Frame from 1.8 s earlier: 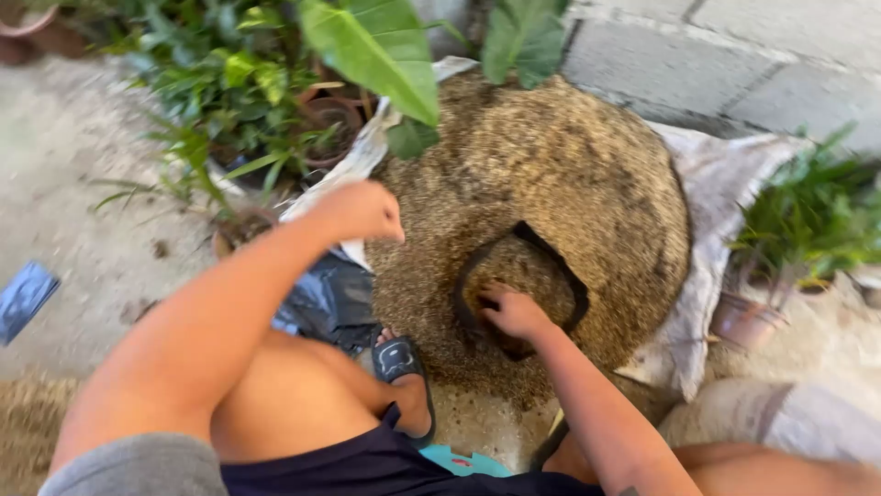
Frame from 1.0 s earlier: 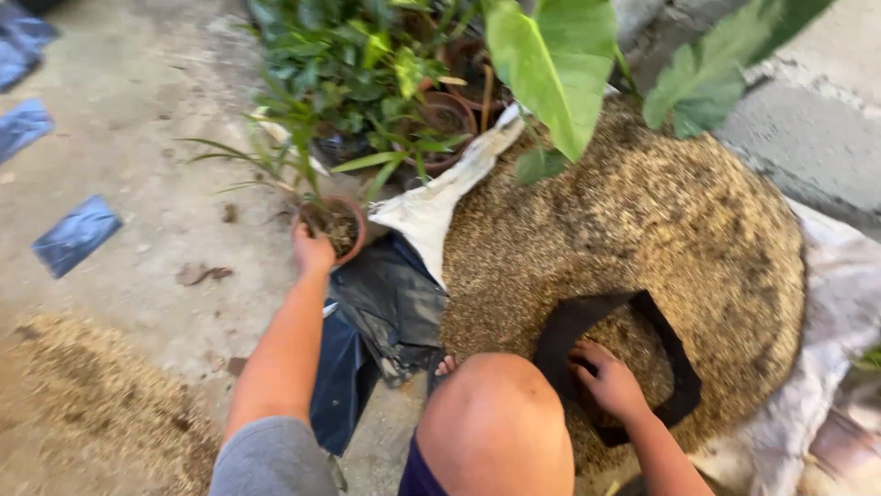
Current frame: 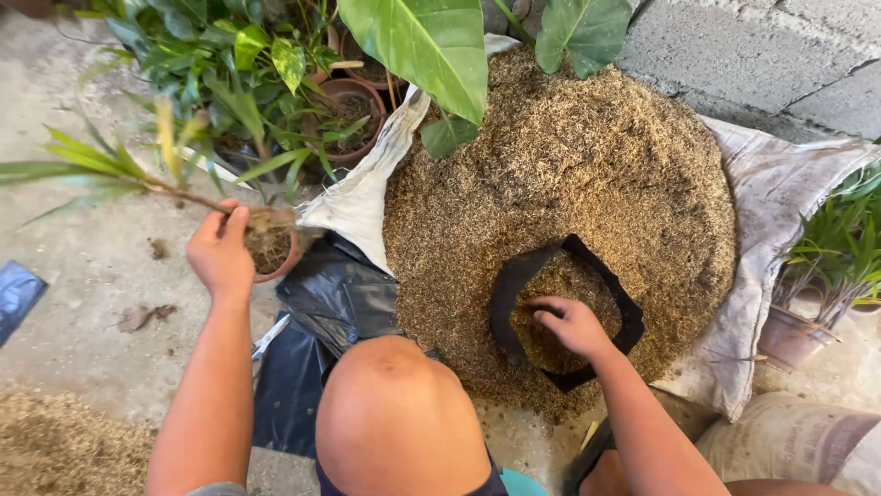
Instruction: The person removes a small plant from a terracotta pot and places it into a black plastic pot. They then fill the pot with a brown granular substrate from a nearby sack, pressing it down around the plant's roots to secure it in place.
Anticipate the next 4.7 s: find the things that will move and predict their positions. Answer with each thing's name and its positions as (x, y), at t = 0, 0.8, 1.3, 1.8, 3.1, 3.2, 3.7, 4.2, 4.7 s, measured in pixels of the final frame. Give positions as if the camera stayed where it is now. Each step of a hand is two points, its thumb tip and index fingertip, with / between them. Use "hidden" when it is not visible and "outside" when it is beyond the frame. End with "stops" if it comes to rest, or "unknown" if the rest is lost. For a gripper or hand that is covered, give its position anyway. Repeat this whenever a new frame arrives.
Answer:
small palm seedling: (138, 179) (596, 123) (643, 190) (586, 292) (552, 216) (532, 210) (563, 229) (582, 237) (557, 197)
black plastic grow bag: (566, 311) (564, 317) (560, 313) (566, 319) (585, 321) stops
left hand: (242, 213)/(235, 205) (629, 230)/(633, 225) (654, 270)/(636, 272) (597, 323)/(576, 314) (599, 263)/(575, 262) (584, 254)/(557, 264) (598, 277)/(579, 277) (611, 280)/(592, 279) (587, 246)/(576, 248)
right hand: (537, 313)/(530, 302) (597, 309)/(604, 302) (609, 272)/(617, 298) (618, 293)/(611, 291) (645, 289)/(641, 279) (658, 305)/(664, 308) (612, 321)/(622, 328) (675, 271)/(642, 277) (581, 276)/(583, 263)

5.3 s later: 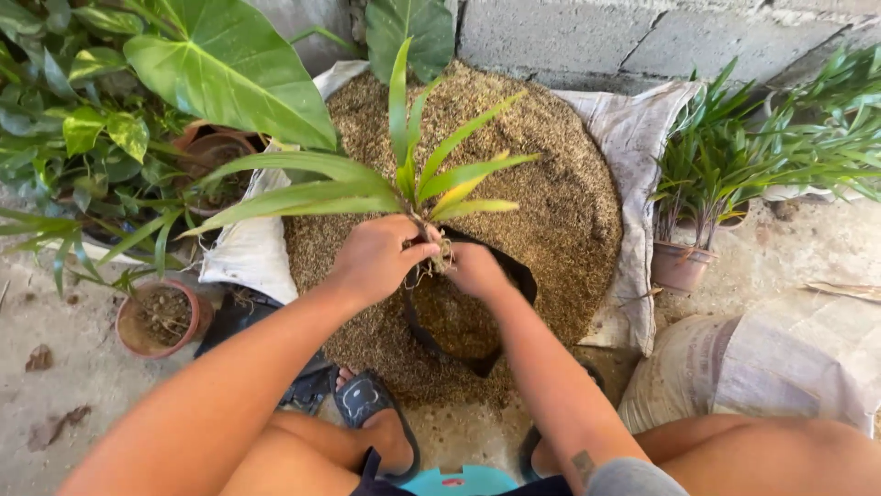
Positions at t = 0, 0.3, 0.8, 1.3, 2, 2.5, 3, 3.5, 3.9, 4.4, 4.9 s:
small palm seedling: (410, 203) (395, 211) (419, 215) (433, 207) (439, 212) (437, 217) (423, 216) (417, 219) (446, 218) (462, 231) (455, 226)
left hand: (439, 240)/(430, 243) (426, 243)/(416, 245) (444, 251)/(434, 250) (447, 253)/(441, 254) (444, 258)/(438, 263) (447, 258)/(437, 269) (447, 255)/(438, 259) (441, 253)/(430, 259) (453, 257)/(440, 267) (463, 278)/(456, 277) (459, 272)/(453, 267)
right hand: (442, 267)/(444, 261) (536, 248)/(550, 254) (523, 255)/(523, 248) (525, 255)/(510, 239) (428, 284)/(427, 292) (431, 289)/(427, 298) (556, 272)/(557, 283) (521, 203)/(518, 207) (498, 236)/(488, 234) (502, 327)/(508, 323) (487, 350)/(480, 342)

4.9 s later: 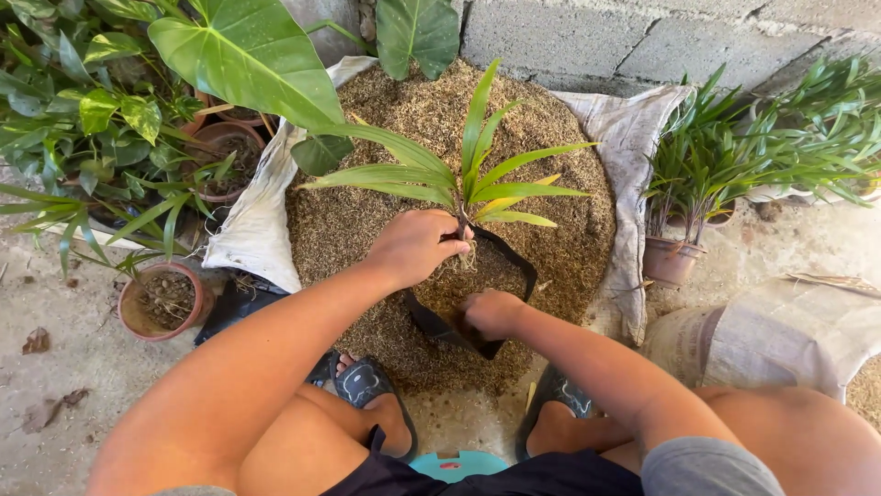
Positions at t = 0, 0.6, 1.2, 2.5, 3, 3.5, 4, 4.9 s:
small palm seedling: (463, 201) (460, 193) (448, 204) (473, 271) (474, 274) (474, 282) (460, 252) (447, 235)
black plastic grow bag: (469, 291) (472, 284) (479, 283) (488, 288) (473, 288) stops
left hand: (466, 244)/(459, 241) (465, 237)/(455, 245) (462, 241)/(449, 243) (470, 288)/(458, 296) (470, 295)/(464, 297) (474, 291)/(471, 291) (473, 263)/(458, 264) (466, 251)/(446, 258)
right hand: (485, 333)/(479, 326) (426, 314)/(436, 305) (421, 298)/(437, 273) (534, 286)/(545, 290) (518, 274)/(514, 283) (518, 280)/(516, 274) (580, 250)/(587, 264) (539, 209)/(528, 208)

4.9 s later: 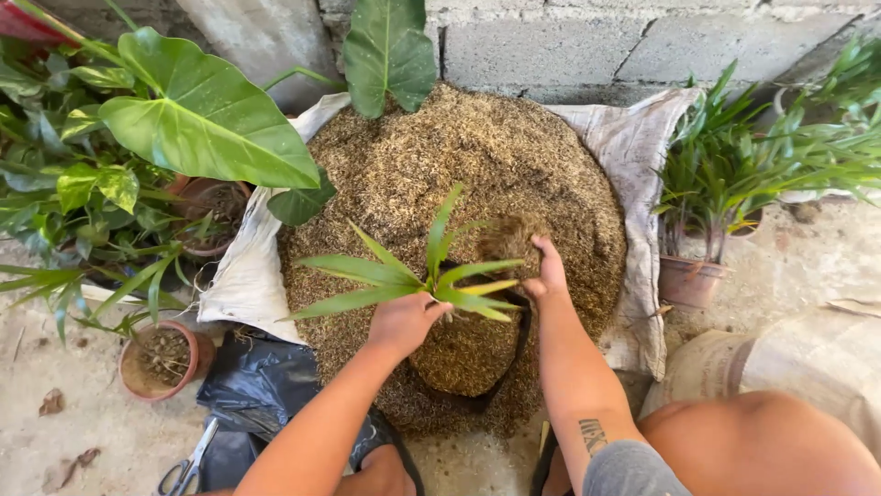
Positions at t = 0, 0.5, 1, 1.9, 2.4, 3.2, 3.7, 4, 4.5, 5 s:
small palm seedling: (429, 287) (405, 255) (415, 255) (431, 268) (425, 283) (421, 288) (428, 274) (426, 265) (422, 268) (445, 276)
left hand: (448, 306)/(431, 309) (434, 284)/(423, 282) (441, 287)/(429, 280) (456, 297)/(441, 297) (443, 304)/(432, 301) (439, 309)/(426, 308) (442, 303)/(433, 297) (435, 300)/(426, 293) (435, 302)/(423, 295) (449, 311)/(440, 301)
right hand: (536, 239)/(526, 236) (489, 288)/(474, 287) (416, 322)/(422, 314) (567, 298)/(572, 309) (499, 232)/(516, 251) (493, 236)/(515, 250) (543, 232)/(521, 239) (512, 283)/(490, 288) (499, 292)/(481, 291) (496, 319)/(514, 302)

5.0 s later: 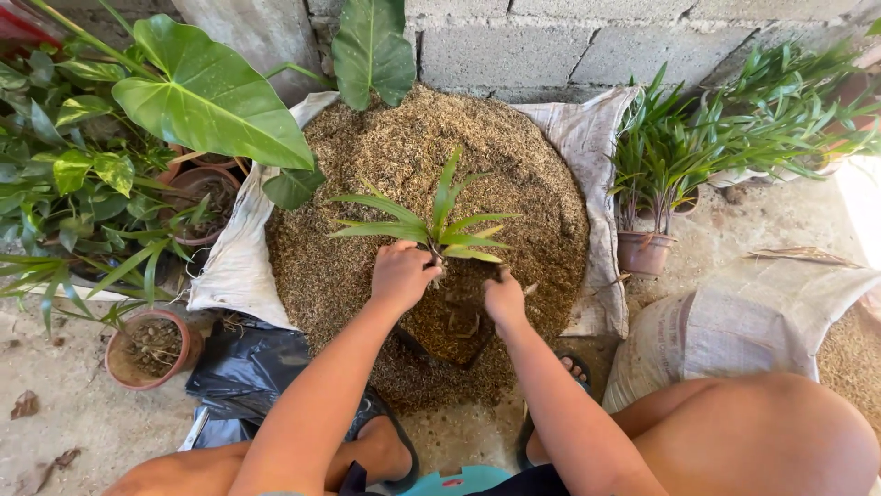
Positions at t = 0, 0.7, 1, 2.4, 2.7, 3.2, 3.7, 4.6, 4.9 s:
small palm seedling: (434, 240) (440, 266) (425, 249) (454, 288) (456, 292) (442, 307) (445, 297) (448, 313) (451, 295)
left hand: (438, 270)/(430, 264) (448, 288)/(436, 283) (438, 275)/(425, 269) (450, 303)/(443, 301) (454, 302)/(445, 304) (437, 305)/(443, 309) (445, 300)/(439, 306) (442, 304)/(447, 309) (449, 303)/(444, 299)
right hand: (479, 284)/(494, 271) (461, 314)/(468, 271) (448, 317)/(452, 297) (491, 276)/(502, 259) (493, 286)/(501, 301) (523, 256)/(507, 268) (510, 290)/(518, 299) (517, 219)/(520, 233) (525, 215)/(527, 225)

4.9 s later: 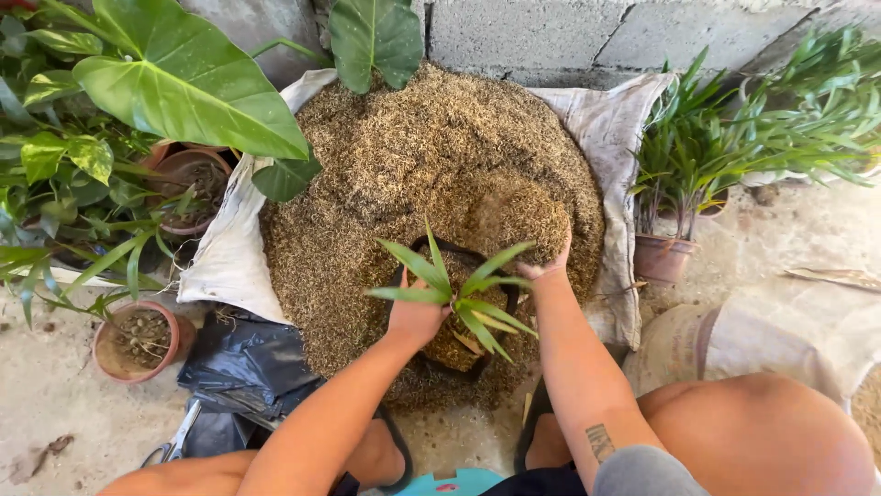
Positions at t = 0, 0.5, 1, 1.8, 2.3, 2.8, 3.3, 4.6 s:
small palm seedling: (453, 299) (446, 289) (437, 291) (444, 295) (442, 292) (448, 313) (458, 322) (444, 275)
left hand: (451, 308)/(446, 303) (445, 306)/(431, 317) (437, 304)/(428, 314) (449, 312)/(440, 317) (446, 312)/(431, 321) (453, 300)/(435, 320) (438, 305)/(444, 308) (446, 309)/(440, 301)
right hand: (537, 216)/(539, 224) (498, 274)/(499, 270) (473, 294)/(474, 273) (480, 312)/(474, 321) (515, 235)/(512, 227) (526, 201)/(518, 218) (510, 198)/(497, 218) (502, 331)/(476, 327)

